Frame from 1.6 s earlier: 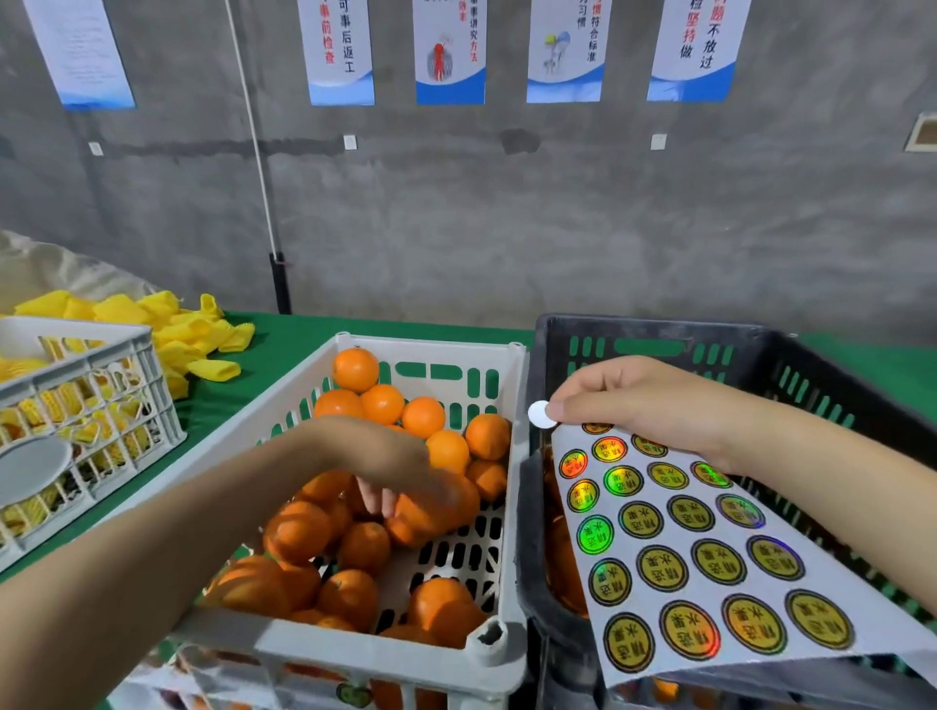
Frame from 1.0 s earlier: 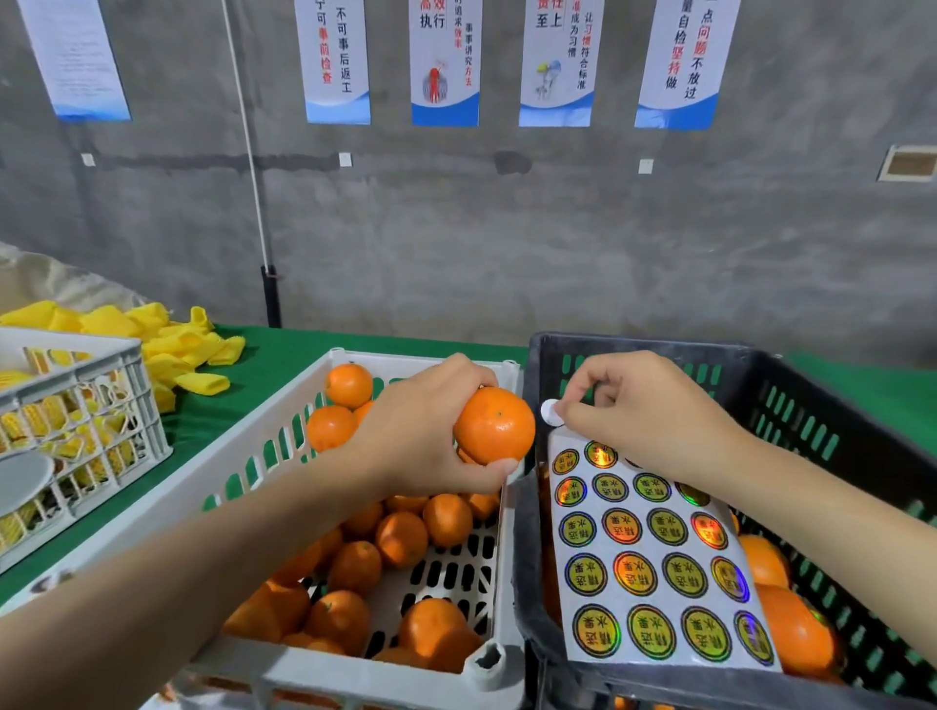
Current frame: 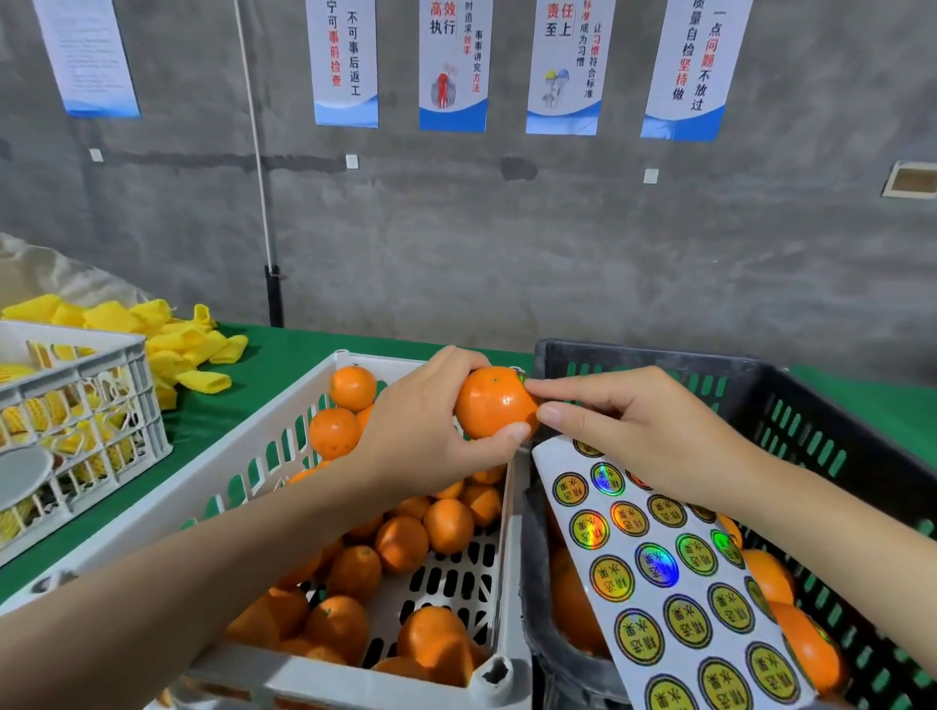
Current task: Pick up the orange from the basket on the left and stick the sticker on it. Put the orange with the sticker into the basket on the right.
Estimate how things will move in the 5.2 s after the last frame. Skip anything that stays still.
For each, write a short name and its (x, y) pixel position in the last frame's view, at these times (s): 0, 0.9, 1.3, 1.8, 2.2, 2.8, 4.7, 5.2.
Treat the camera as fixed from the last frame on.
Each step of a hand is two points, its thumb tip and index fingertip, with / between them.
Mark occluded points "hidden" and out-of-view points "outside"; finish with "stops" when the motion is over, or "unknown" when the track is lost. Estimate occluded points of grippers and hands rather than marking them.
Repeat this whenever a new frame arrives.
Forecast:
white sheet of holographic stickers: (666, 586) (634, 520) (645, 552) (566, 427) (531, 381) (525, 403) (645, 575) hidden
orange: (495, 404) hidden hidden (594, 509) (594, 509) (594, 509) hidden hidden
round sticker: hidden hidden hidden (532, 362) (536, 381) (538, 390) (535, 418) hidden
left hand: (524, 427)/(495, 373) (538, 401)/(582, 431) (569, 420)/(588, 434) (523, 384)/(517, 378) (548, 405)/(572, 398) (532, 428)/(537, 454) (447, 555)/(439, 553) unknown
right hand: (549, 413)/(515, 382) (589, 338)/(599, 385) (558, 367)/(545, 377) (559, 384)/(550, 368) (554, 400)/(537, 366) (538, 416)/(516, 394) (546, 408)/(608, 465) unknown

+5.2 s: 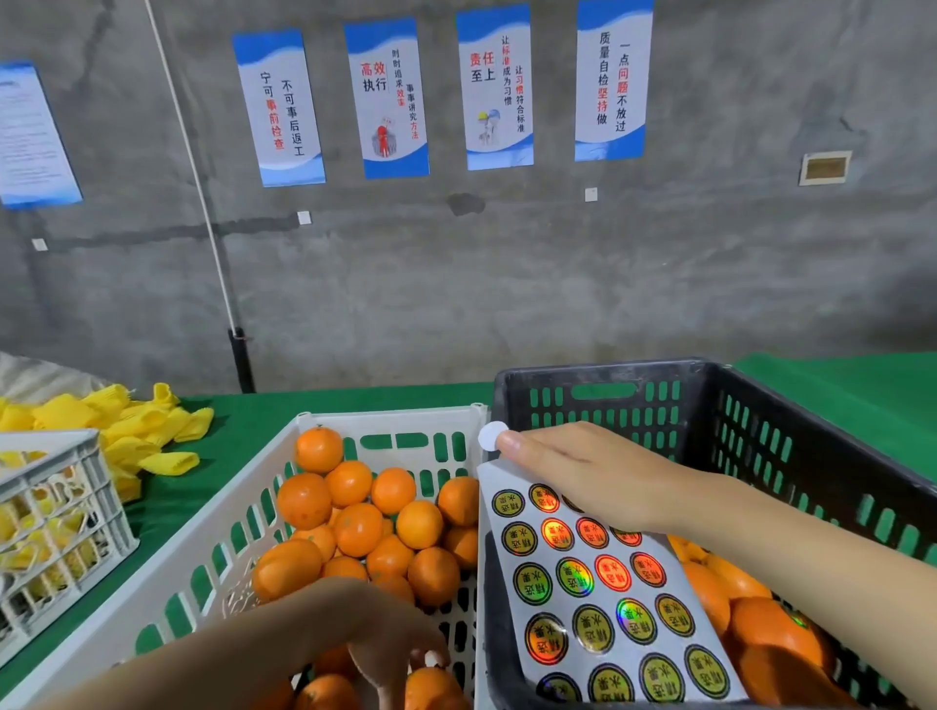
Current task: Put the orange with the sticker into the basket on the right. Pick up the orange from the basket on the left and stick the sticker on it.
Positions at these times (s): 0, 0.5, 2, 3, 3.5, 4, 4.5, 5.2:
white sheet of holographic stickers: hidden hidden (597, 582) (582, 556) (532, 484) (535, 502) (528, 486) (591, 565)
round sticker: hidden hidden hidden (518, 466) (487, 426) (491, 435) (503, 407) (499, 395)

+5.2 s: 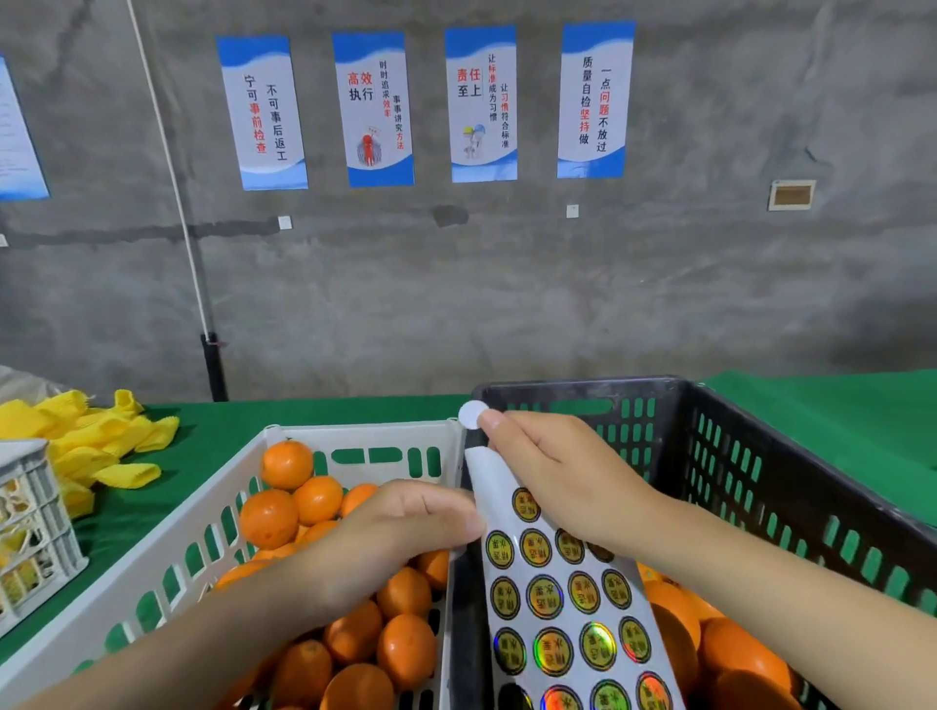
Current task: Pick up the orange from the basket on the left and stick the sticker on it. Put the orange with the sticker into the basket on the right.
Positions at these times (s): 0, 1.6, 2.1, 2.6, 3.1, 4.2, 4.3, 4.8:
white sheet of holographic stickers: (564, 593) (603, 637) (584, 614) (570, 617) (582, 621) (561, 559) (573, 587) (571, 591)
orange: hidden (376, 586) (417, 488) (430, 490) (441, 482) (462, 483) (483, 518) hidden
round sticker: (473, 414) (465, 497) (482, 467) (464, 478) (472, 465) (481, 445) hidden hidden
left hand: (483, 514)/(504, 527) (411, 579)/(366, 593) (439, 507)/(433, 448) (457, 519)/(439, 441) (466, 506)/(443, 430) (465, 480)/(470, 441) (499, 515)/(508, 473) (464, 450)/(514, 506)
right hand: (485, 414)/(527, 472) (470, 486)/(510, 517) (485, 454)/(506, 481) (465, 472)/(498, 497) (455, 489)/(499, 515) (521, 378)/(579, 426) (518, 378)/(576, 432) (528, 366)/(493, 439)

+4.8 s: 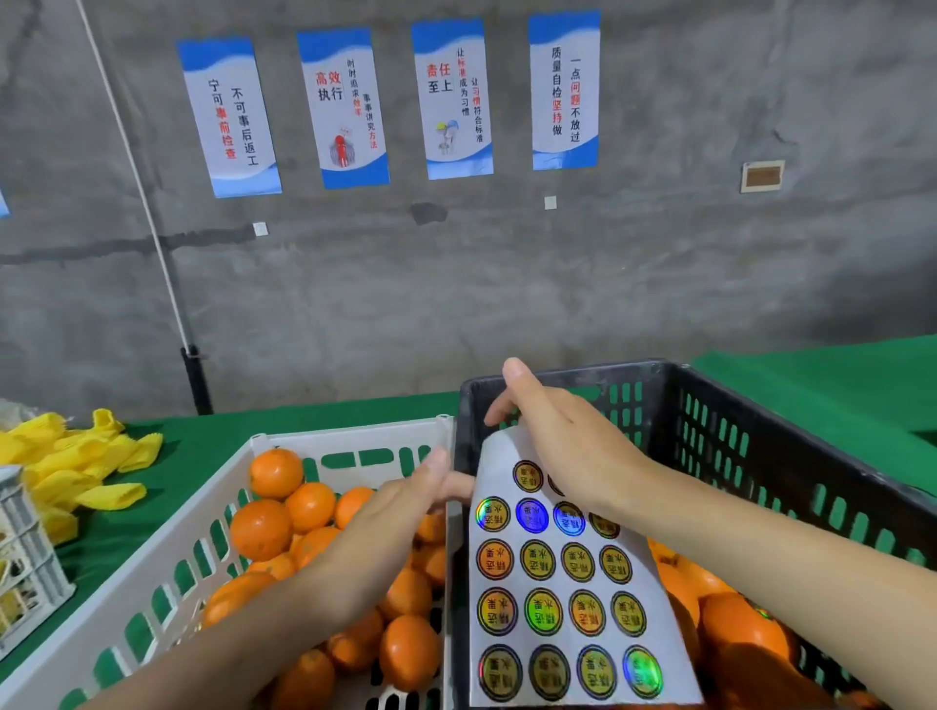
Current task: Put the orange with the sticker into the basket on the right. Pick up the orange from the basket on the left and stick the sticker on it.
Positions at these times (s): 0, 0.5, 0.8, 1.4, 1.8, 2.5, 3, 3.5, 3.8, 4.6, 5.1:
white sheet of holographic stickers: (568, 578) (456, 504) (456, 501) (489, 516) (517, 505) (570, 608) (577, 598) (597, 571) (594, 557) (578, 551) (582, 557)
orange: (408, 651) (408, 651) (408, 651) (408, 651) (408, 651) (408, 651) (401, 567) (395, 487) (422, 468) (434, 486) (425, 475)
round sticker: (527, 474) (449, 427) (446, 422) (452, 430) (488, 370) (463, 436) (451, 474) (486, 451) (477, 438) (452, 466) (443, 449)
left hand: (452, 445)/(507, 498) (440, 451)/(459, 443) (434, 443)/(465, 445) (447, 458)/(480, 433) (485, 483)/(503, 492) (391, 567)/(399, 575) unknown
right hand: (512, 356)/(482, 432) (475, 430)/(463, 405) (453, 443)/(449, 424) (463, 434)/(457, 436) (503, 364)/(475, 362) (465, 414)/(447, 521) (453, 467)/(478, 496) (477, 440)/(483, 414) (477, 433)/(480, 412) (458, 486)/(448, 477) (459, 480)/(428, 435)

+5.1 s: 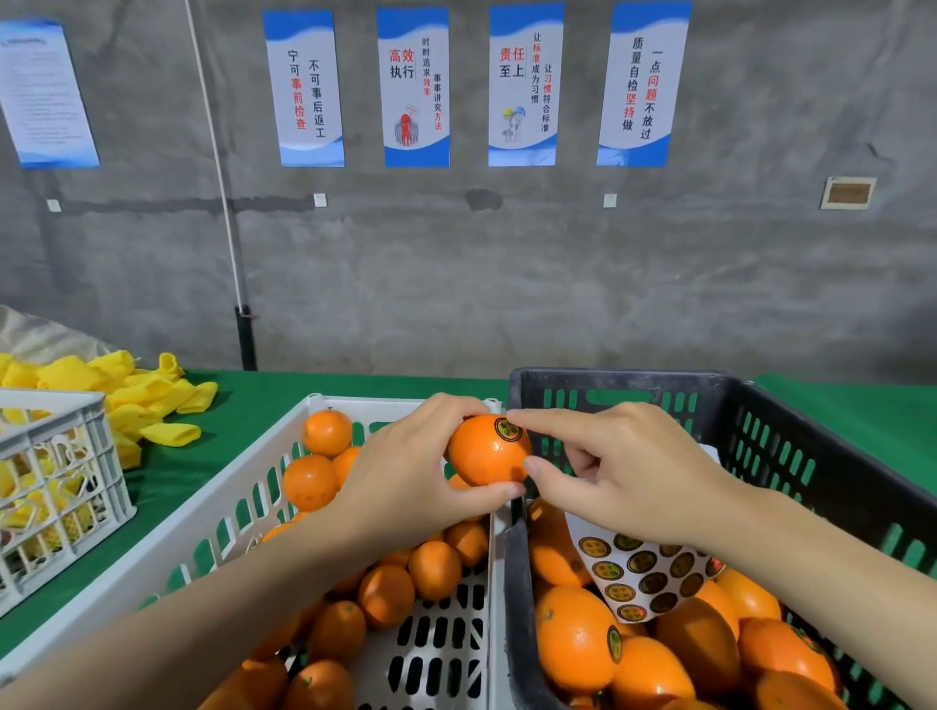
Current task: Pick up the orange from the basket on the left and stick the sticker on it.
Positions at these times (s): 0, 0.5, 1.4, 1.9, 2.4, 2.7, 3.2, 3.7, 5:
white sheet of holographic stickers: (644, 553) (677, 578) (553, 463) (545, 481) (549, 501) (552, 500) (565, 506) (597, 515) (643, 615)
orange: (488, 451) (566, 513) (574, 563) (574, 563) (574, 563) (574, 563) (574, 563) hidden hidden
round sticker: hidden hidden (520, 434) (529, 437) (529, 446) (529, 450) (536, 447) (590, 356) (527, 485)
left hand: (523, 490)/(500, 409) (579, 540)/(578, 472) (522, 454)/(550, 470) (522, 460)/(530, 494) (524, 472)/(532, 490) (529, 483)/(521, 509) (528, 477)/(542, 486) (535, 505)/(546, 492) (401, 618)/(403, 572)
right hand: (524, 460)/(495, 413) (559, 367)/(584, 442) (568, 374)/(564, 337) (527, 448)/(514, 416) (524, 454)/(506, 429) (533, 451)/(513, 456) (549, 442)/(536, 459) (604, 355)/(600, 387) (528, 476)/(545, 499)

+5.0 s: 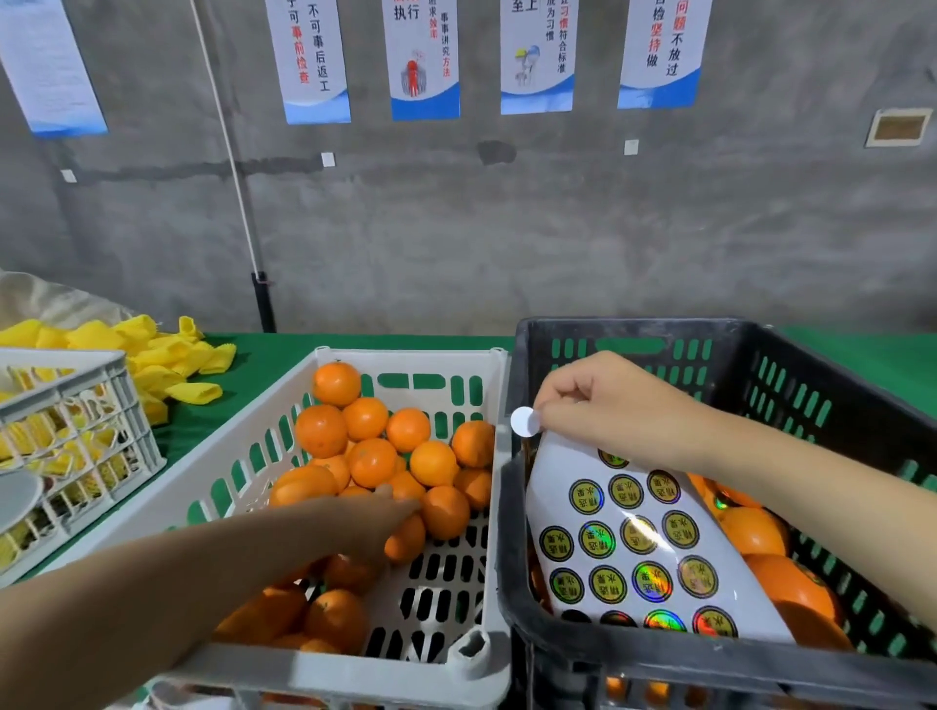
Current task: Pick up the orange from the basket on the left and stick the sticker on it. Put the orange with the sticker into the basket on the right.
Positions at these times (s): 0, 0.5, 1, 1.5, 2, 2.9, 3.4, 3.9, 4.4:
white sheet of holographic stickers: (637, 542) (633, 547) (631, 542) (608, 517) (616, 523) (644, 504) (595, 499) (549, 388) (531, 397)
orange: (401, 537) (416, 484) (431, 427) (474, 402) (464, 382) (558, 471) (585, 528) (616, 593) (616, 593)
round sticker: (524, 422) (524, 424) (521, 416) (517, 371) (494, 365) hidden hidden hidden hidden
right hand: (526, 413)/(543, 435) (521, 416)/(538, 439) (528, 408)/(529, 431) (535, 367)/(531, 380) (506, 393)/(480, 368) (551, 306)/(532, 303) (537, 336)/(528, 347) (564, 313)/(560, 296) (521, 373)/(513, 345)

